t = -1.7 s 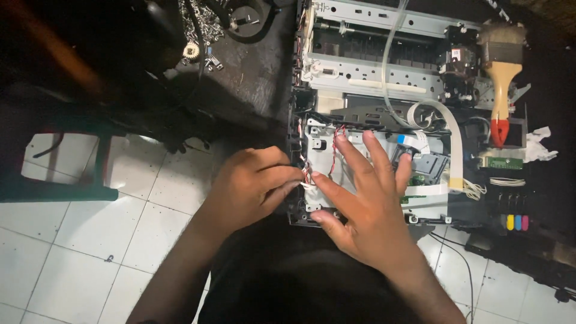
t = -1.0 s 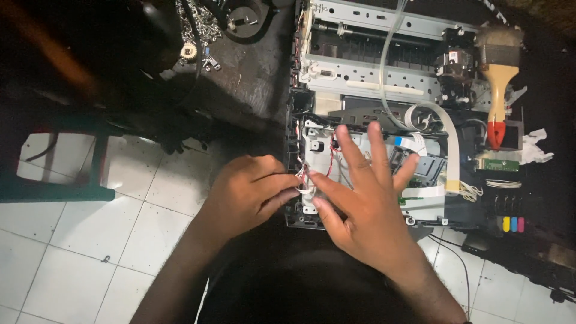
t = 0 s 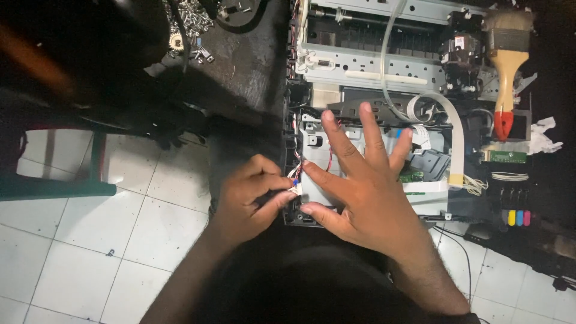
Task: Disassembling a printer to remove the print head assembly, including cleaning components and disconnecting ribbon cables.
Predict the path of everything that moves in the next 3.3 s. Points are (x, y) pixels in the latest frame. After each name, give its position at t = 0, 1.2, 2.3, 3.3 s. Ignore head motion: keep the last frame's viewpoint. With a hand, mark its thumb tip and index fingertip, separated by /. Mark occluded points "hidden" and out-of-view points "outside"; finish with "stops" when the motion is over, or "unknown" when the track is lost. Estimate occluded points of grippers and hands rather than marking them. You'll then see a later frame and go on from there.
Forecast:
red and white wire bundle: (295, 182) (283, 182) stops
left hand: (294, 193)/(292, 184) (234, 237)/(248, 201) (225, 207)/(225, 186) (229, 242)/(244, 202)
right hand: (302, 210)/(303, 174) (427, 250)/(434, 238) (411, 221)/(409, 213) (406, 218)/(403, 211)

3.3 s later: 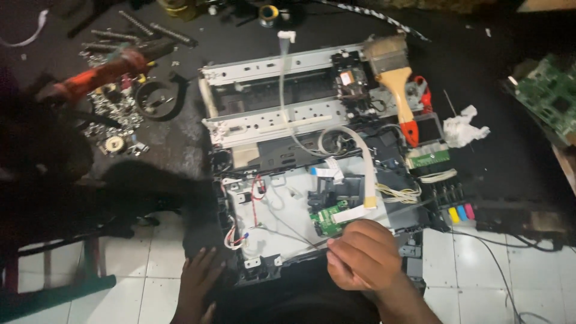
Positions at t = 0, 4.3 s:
left hand: (219, 309)/(223, 263) (214, 279)/(223, 254)
right hand: (331, 251)/(330, 244) (421, 114)/(420, 87)

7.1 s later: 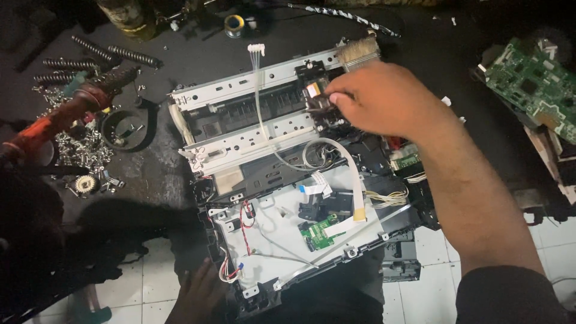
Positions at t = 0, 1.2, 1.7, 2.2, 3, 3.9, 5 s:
black print head carriage assembly: (318, 92) (315, 94) (306, 97) (283, 105) (295, 100) (298, 86) (484, 239)
right hand: (336, 95)/(328, 94) (339, 103)/(323, 96) (337, 114)/(314, 94) (323, 131)/(291, 106) (335, 122)/(302, 101) (284, 107)/(307, 66) (569, 260)/(458, 130)

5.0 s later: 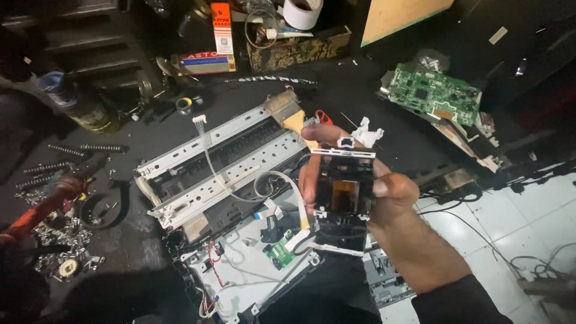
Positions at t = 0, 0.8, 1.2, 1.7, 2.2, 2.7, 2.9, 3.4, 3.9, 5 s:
black print head carriage assembly: (343, 198) (293, 199) (297, 202) (334, 178) (347, 178) (371, 187) (353, 167) (258, 223) (234, 218) (226, 230)
right hand: (372, 191)/(304, 135) (311, 205)/(280, 149) (325, 208)/(289, 162) (357, 185)/(326, 143) (373, 187)/(340, 142) (396, 198)/(368, 155) (372, 186)/(361, 145) (266, 247)/(273, 181) (256, 233)/(253, 185) (422, 267)/(414, 269)

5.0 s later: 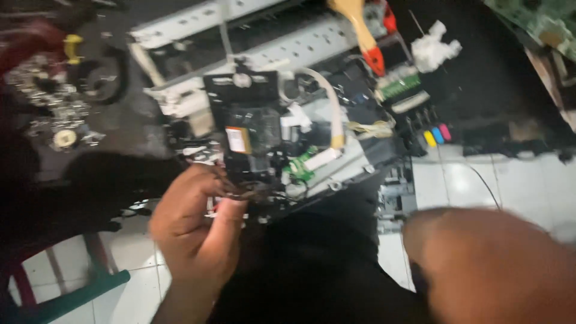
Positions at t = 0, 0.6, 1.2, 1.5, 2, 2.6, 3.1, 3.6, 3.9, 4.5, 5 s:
black print head carriage assembly: (248, 135) (205, 162) (227, 166) (220, 170) (163, 129) (198, 103) (221, 112) (179, 90) (200, 95) (200, 92) (202, 89)
open printer chassis: (288, 103) (288, 103) (276, 103) (275, 103) (296, 107) stops
left hand: (236, 192)/(239, 204) (185, 210)/(187, 229) (193, 221)/(204, 225) (191, 226)/(201, 231) (163, 177)/(173, 177) (183, 156)/(195, 149) (196, 173)/(204, 170) (176, 142)/(174, 144) (203, 137)/(202, 129) (204, 131)/(201, 127) (202, 129)/(199, 128)
right hand: (543, 247)/(518, 244) (355, 186)/(346, 192) (365, 178)/(366, 182) (360, 173)/(359, 162) (390, 164)/(385, 161) (471, 196)/(451, 193) (323, 131)/(305, 72) (118, 68)/(90, 34) (156, 80)/(136, 54) (160, 76)/(141, 61) (171, 68)/(147, 55)

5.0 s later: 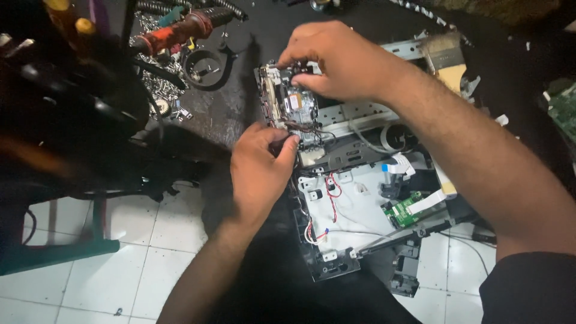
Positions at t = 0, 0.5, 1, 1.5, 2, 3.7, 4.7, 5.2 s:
black print head carriage assembly: (301, 105) (302, 105) (300, 106) (299, 106) (297, 122) stops
open printer chassis: (367, 151) (367, 151) (367, 151) (367, 151) (367, 151) (381, 133) (385, 145) (385, 145)
left hand: (294, 139)/(288, 137) (295, 138)/(288, 142) (293, 138)/(289, 142) (291, 138)/(287, 144) (276, 180)/(279, 174) unknown
right hand: (293, 83)/(281, 67) (292, 83)/(280, 72) (287, 84)/(277, 73) (286, 88)/(274, 72) outside (492, 169)/(486, 154) (368, 170)/(365, 167) (348, 170)/(335, 172)

